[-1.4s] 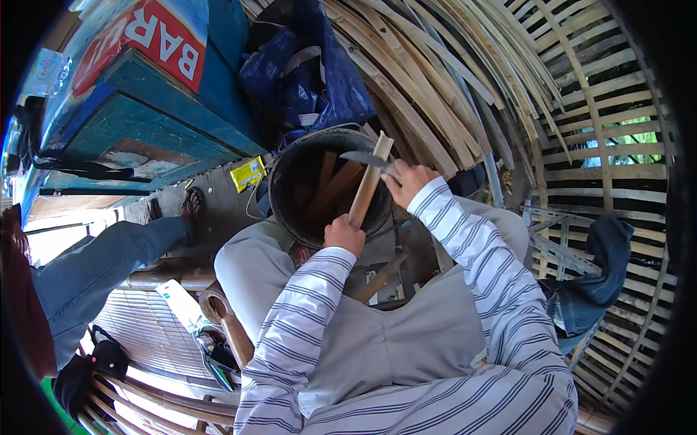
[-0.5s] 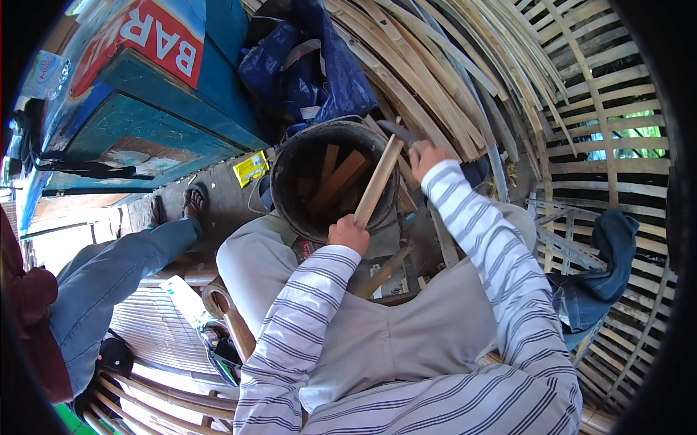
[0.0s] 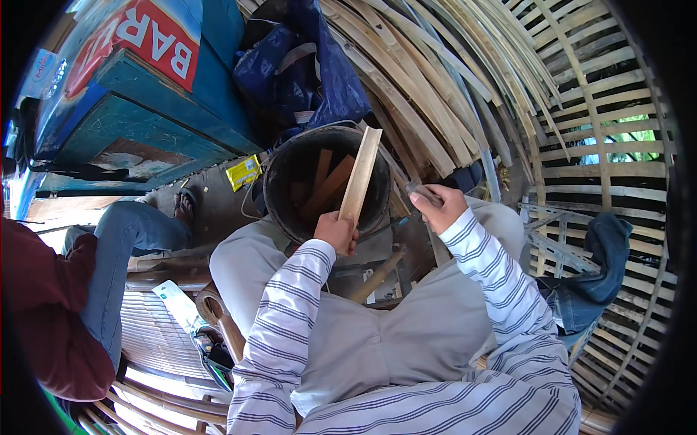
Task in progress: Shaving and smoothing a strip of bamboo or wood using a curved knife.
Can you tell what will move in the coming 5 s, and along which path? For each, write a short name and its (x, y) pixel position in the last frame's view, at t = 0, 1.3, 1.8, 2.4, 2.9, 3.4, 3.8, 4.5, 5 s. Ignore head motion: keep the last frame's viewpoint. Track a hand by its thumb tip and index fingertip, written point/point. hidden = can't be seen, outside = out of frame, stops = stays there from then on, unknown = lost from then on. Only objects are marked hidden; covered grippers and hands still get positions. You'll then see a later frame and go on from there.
short bamboo strip: (360, 177) (356, 179) (352, 175) (356, 184) (353, 178) (351, 177) (356, 181) (344, 167) (361, 143)
curved knife: (423, 192) (372, 186) (363, 204) (362, 185) (359, 196) (358, 193) (383, 158) (417, 180) (382, 152)
left hand: (350, 214)/(355, 222) (347, 218)/(352, 225) (345, 219)/(348, 223) (346, 223)/(350, 230) (342, 218)/(346, 225) (341, 217)/(344, 223) (345, 220)/(348, 224) (346, 201)/(347, 210) (362, 193)/(364, 195)
right hand: (413, 197)/(418, 193) (382, 203)/(392, 187) (374, 213)/(387, 203) (374, 193)/(385, 181) (372, 209)/(382, 195) (367, 208)/(380, 194) (386, 172)/(400, 163) (418, 195)/(413, 209) (367, 179)/(391, 171)

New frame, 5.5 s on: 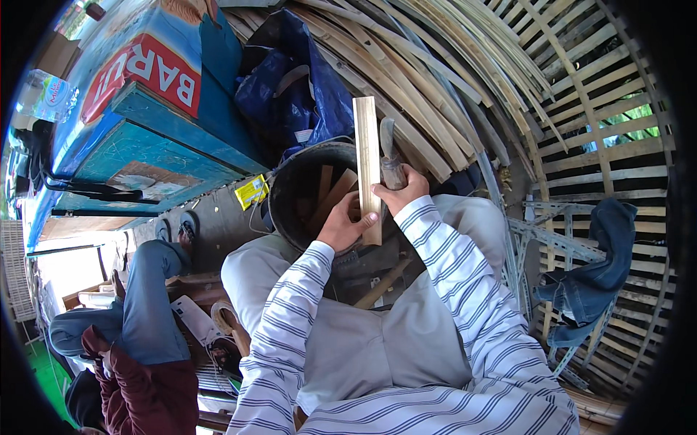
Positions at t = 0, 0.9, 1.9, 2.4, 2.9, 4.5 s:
short bamboo strip: (368, 170) (347, 217) (358, 219) (357, 205) (363, 174) (352, 170)
curved knife: (389, 158) (356, 195) (369, 190) (373, 190) (394, 160) (365, 192)
left hand: (375, 212)/(365, 195) (317, 171)/(307, 169) (311, 175)/(313, 174) (330, 207)/(327, 183) (349, 212)/(351, 218) (352, 204)/(356, 210)
right hand: (375, 186)/(390, 174) (362, 224)/(372, 199) (373, 223)/(384, 200) (388, 211)/(395, 188) (391, 179)/(407, 162) (371, 208)/(373, 190)

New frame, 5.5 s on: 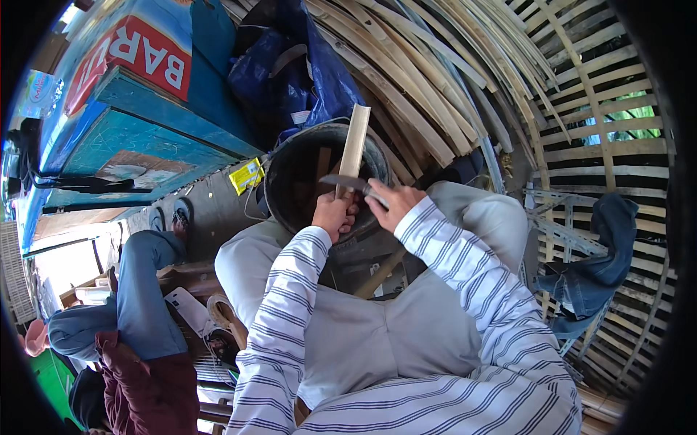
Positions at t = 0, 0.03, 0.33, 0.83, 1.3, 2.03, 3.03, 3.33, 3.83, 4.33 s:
curved knife: (358, 184) (371, 170) (371, 166) (365, 181) (361, 182) (351, 194) (355, 195) (358, 178) (351, 198) (360, 177)
right hand: (378, 193)/(381, 176) (380, 188)/(384, 171) (380, 179)/(384, 163) (376, 190)/(380, 172) (375, 199)/(378, 180) (366, 206)/(366, 186) (371, 208)/(369, 186) (372, 195)/(372, 177) (369, 214)/(364, 190) (380, 195)/(382, 167)

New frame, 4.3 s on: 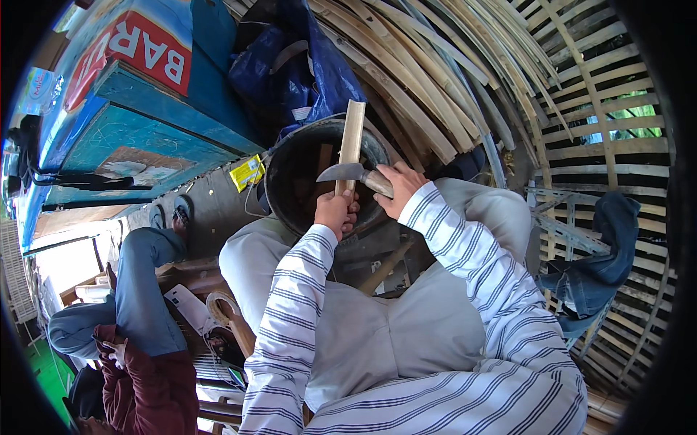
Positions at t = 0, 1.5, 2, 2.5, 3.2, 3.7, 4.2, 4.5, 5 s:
curved knife: (359, 174) (375, 171) (361, 191) (360, 178) (357, 188) (372, 168) (371, 170) (362, 194) (371, 160)
left hand: (349, 191)/(353, 197) (351, 199)/(356, 207) (351, 199)/(356, 207) (353, 198)/(356, 205) (350, 200)/(355, 208) (353, 201)/(357, 209) (352, 206)/(357, 215) (350, 208)/(355, 216) (349, 200)/(352, 210)
right hand: (380, 192)/(382, 163) (387, 191)/(394, 170) (378, 208)/(384, 186) (374, 198)/(361, 174) (372, 207)/(366, 188) (379, 190)/(374, 168) (381, 190)/(378, 170) (376, 209)/(364, 187) (378, 178)/(375, 160)

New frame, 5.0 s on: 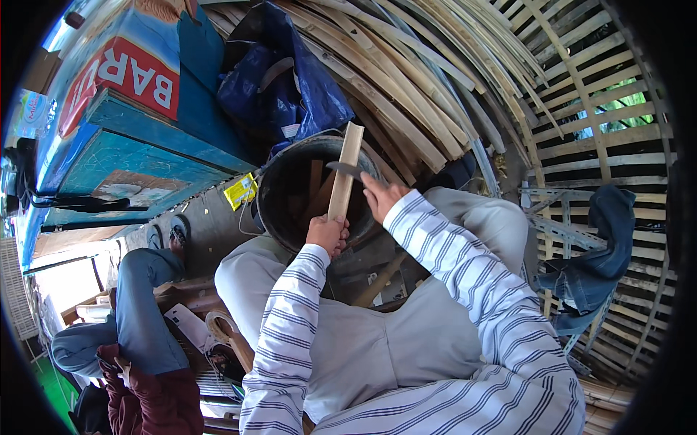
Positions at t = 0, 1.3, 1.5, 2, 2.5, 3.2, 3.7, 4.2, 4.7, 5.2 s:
short bamboo strip: (345, 174) (351, 185) (346, 187) (348, 187) (353, 188) (348, 192) (347, 191) (349, 187) (352, 180) (356, 182)
curved knife: (360, 174) (365, 180) (358, 183) (376, 158) (373, 162) (351, 200) (364, 180) (351, 182) (353, 185) (361, 184)
left hand: (341, 215)/(345, 225) (341, 227)/(345, 237) (335, 229)/(340, 238) (332, 231)/(336, 239) (338, 229)/(340, 239) (334, 236)/(337, 246) (333, 235)/(336, 246) (332, 231)/(336, 240) (334, 222)/(339, 230) (339, 228)/(343, 232)
right hand: (368, 192)/(365, 174) (374, 199)/(371, 179) (368, 203)/(364, 184) (385, 176)/(384, 160) (382, 182)/(380, 164) (366, 217)/(356, 196) (376, 196)/(370, 179) (361, 198)/(358, 179) (364, 202)/(359, 183) (372, 198)/(367, 180)

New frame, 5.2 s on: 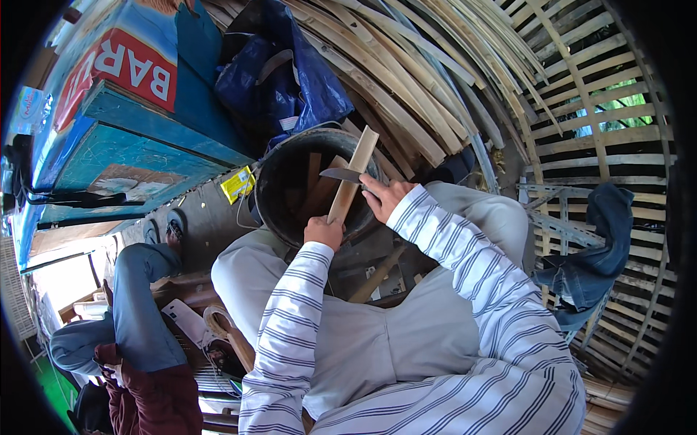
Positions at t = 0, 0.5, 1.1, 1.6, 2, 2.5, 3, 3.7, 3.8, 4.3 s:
short bamboo strip: (352, 176) (353, 182) (351, 182) (355, 183) (353, 187) (353, 187) (351, 186) (358, 183) (357, 181) (345, 152)
curved knife: (357, 178) (341, 210) (343, 202) (371, 164) (383, 148) (383, 149) (398, 146) (383, 174) (382, 175) (379, 160)
left hand: (334, 223)/(338, 227) (332, 224)/(331, 224) (333, 226)/(330, 231) (335, 226)/(338, 235) (337, 226)/(338, 233) (333, 226)/(335, 234) (329, 228)/(334, 239) (342, 216)/(347, 219) (343, 214)/(348, 216) (338, 188)/(339, 200)
right hand: (368, 192)/(363, 174) (359, 222)/(350, 203) (358, 218)/(351, 197) (382, 178)/(380, 161) (392, 162)/(392, 148) (391, 163)/(393, 148) (397, 153)/(401, 139) (385, 184)/(391, 171) (384, 183)/(393, 171) (382, 168)/(381, 173)

